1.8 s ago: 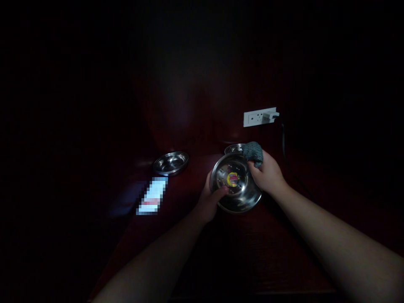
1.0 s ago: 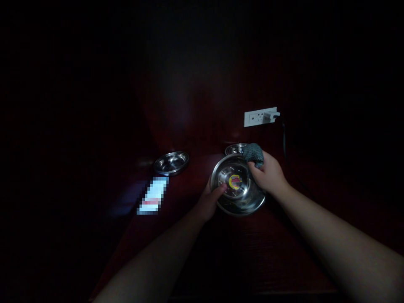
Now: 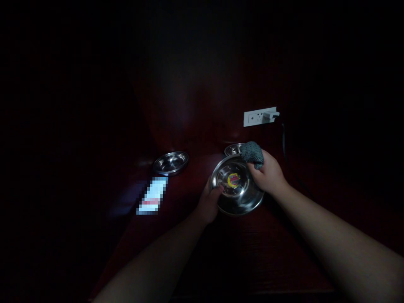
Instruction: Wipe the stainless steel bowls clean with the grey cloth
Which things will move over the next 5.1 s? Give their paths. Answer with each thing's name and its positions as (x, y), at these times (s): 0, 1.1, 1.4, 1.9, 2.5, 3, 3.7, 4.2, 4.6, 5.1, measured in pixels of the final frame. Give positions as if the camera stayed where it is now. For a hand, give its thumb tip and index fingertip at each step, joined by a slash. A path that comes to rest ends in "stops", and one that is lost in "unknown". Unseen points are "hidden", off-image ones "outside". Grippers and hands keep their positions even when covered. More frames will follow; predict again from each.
stainless steel bowl with yellow sticker: (238, 184) (237, 182) (242, 190) (243, 191) (241, 190) (240, 187) (238, 185) (240, 185) (244, 192) (243, 191)
left hand: (225, 185)/(225, 175) (226, 184)/(226, 176) (227, 185)/(229, 174) (228, 191)/(228, 180) (228, 191)/(227, 176) (227, 190)/(226, 175) (225, 188)/(225, 178) (225, 182)/(231, 178) (228, 183)/(233, 178) (232, 192)/(231, 178)

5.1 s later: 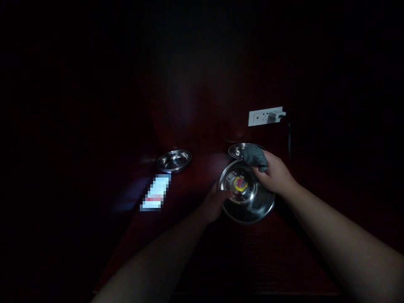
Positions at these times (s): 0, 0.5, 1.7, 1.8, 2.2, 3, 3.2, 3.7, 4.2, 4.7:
stainless steel bowl with yellow sticker: (246, 191) (243, 185) (241, 183) (241, 184) (241, 183) (244, 187) (245, 187) (241, 185) (243, 186) (246, 191)
left hand: (235, 192)/(234, 178) (231, 190)/(231, 175) (231, 188)/(230, 176) (232, 188)/(229, 174) (232, 188)/(229, 173) (227, 180)/(239, 180) (232, 185)/(237, 182) (230, 188)/(232, 180) (229, 183)/(234, 180) (228, 181)/(237, 183)

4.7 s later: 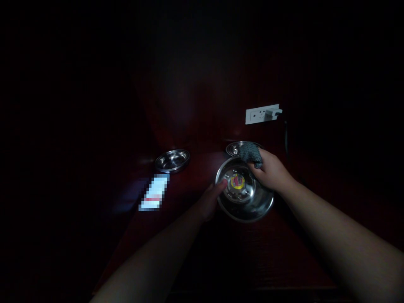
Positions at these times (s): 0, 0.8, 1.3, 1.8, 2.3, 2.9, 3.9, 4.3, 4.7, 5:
stainless steel bowl with yellow sticker: (244, 189) (240, 182) (244, 188) (242, 186) (241, 181) (244, 189) (231, 172) (239, 179) (240, 179) (232, 173)
grey cloth: (251, 153) (256, 150) (251, 152) (252, 152) (256, 150) (249, 154) (258, 152) (258, 148) (258, 148) (257, 152)
left hand: (226, 179)/(236, 181) (229, 184)/(231, 178) (223, 180)/(237, 184) (230, 189)/(232, 182) (235, 189)/(234, 176) (232, 186)/(236, 179) (227, 184)/(223, 166) (232, 185)/(232, 175) (231, 185)/(231, 176) (228, 183)/(225, 170)
right hand: (249, 164)/(246, 160) (251, 159)/(248, 156) (249, 162)/(246, 158) (248, 162)/(246, 158) (251, 159)/(248, 155) (249, 166)/(245, 159) (252, 157)/(249, 157) (254, 157)/(253, 157) (253, 158)/(251, 156) (250, 158)/(249, 158)

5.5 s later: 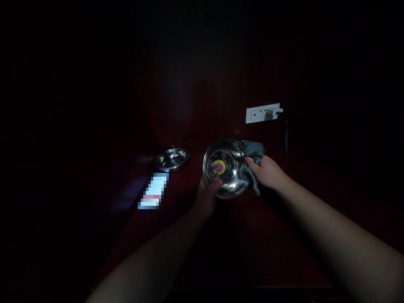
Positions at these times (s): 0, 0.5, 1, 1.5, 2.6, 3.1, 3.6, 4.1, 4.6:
stainless steel bowl with yellow sticker: (225, 168) (225, 167) (234, 174) (238, 180) (214, 162) (210, 159) (223, 154) (230, 155) (223, 162)
grey cloth: (253, 155) (252, 155) (255, 148) (254, 147) (246, 162) (241, 168) (262, 152) (269, 149) (264, 149)
left hand: (223, 179)/(217, 165) (223, 177)/(218, 166) (223, 176)/(225, 169) (226, 182)/(227, 173) (205, 170)/(205, 164) (201, 168)/(204, 164) (216, 171)/(213, 163) (232, 186)/(230, 169) (206, 168)/(197, 156)
right hand: (246, 158)/(245, 163) (245, 161)/(244, 161) (250, 160)/(247, 155) (250, 161)/(246, 154) (239, 166)/(237, 169) (235, 173)/(234, 176) (249, 156)/(250, 159) (256, 152)/(257, 161) (251, 158)/(250, 162)

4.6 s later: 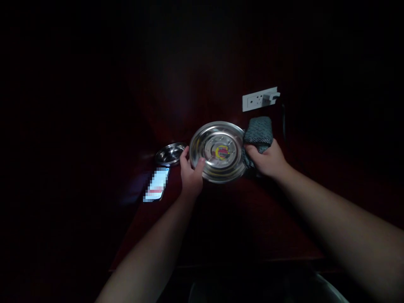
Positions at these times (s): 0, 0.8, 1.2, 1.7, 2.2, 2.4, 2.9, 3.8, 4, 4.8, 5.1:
stainless steel bowl with yellow sticker: (219, 151) (213, 151) (217, 152) (225, 160) (221, 158) (222, 158) (224, 159) (230, 163) (228, 162) (224, 162) (223, 163)
grey cloth: (258, 136) (249, 141) (248, 140) (252, 138) (251, 139) (251, 140) (251, 140) (253, 136) (252, 137) (250, 141) (249, 140)
left hand: (203, 158)/(194, 148) (199, 163)/(202, 160) (209, 166)/(206, 157) (209, 163)/(221, 165) (208, 164)/(214, 164) (208, 164)/(215, 164) (210, 165)/(216, 167) (214, 165)/(227, 169) (215, 166)/(225, 168) (203, 159)/(222, 162) (207, 162)/(220, 163)
right hand: (245, 145)/(245, 149) (239, 149)/(235, 151) (240, 150)/(243, 139) (246, 148)/(244, 145) (244, 149)/(240, 147) (244, 149)/(240, 148) (242, 148)/(240, 148) (245, 147)/(246, 147) (245, 147)/(244, 148) (243, 150)/(241, 150) (242, 150)/(239, 150)

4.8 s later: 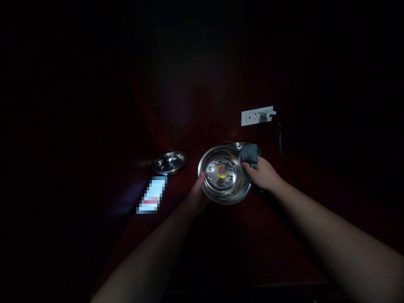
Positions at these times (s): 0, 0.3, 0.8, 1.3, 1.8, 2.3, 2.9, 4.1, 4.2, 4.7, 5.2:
stainless steel bowl with yellow sticker: (224, 174) (224, 175) (218, 171) (220, 171) (225, 177) (225, 177) (223, 172) (221, 168) stops

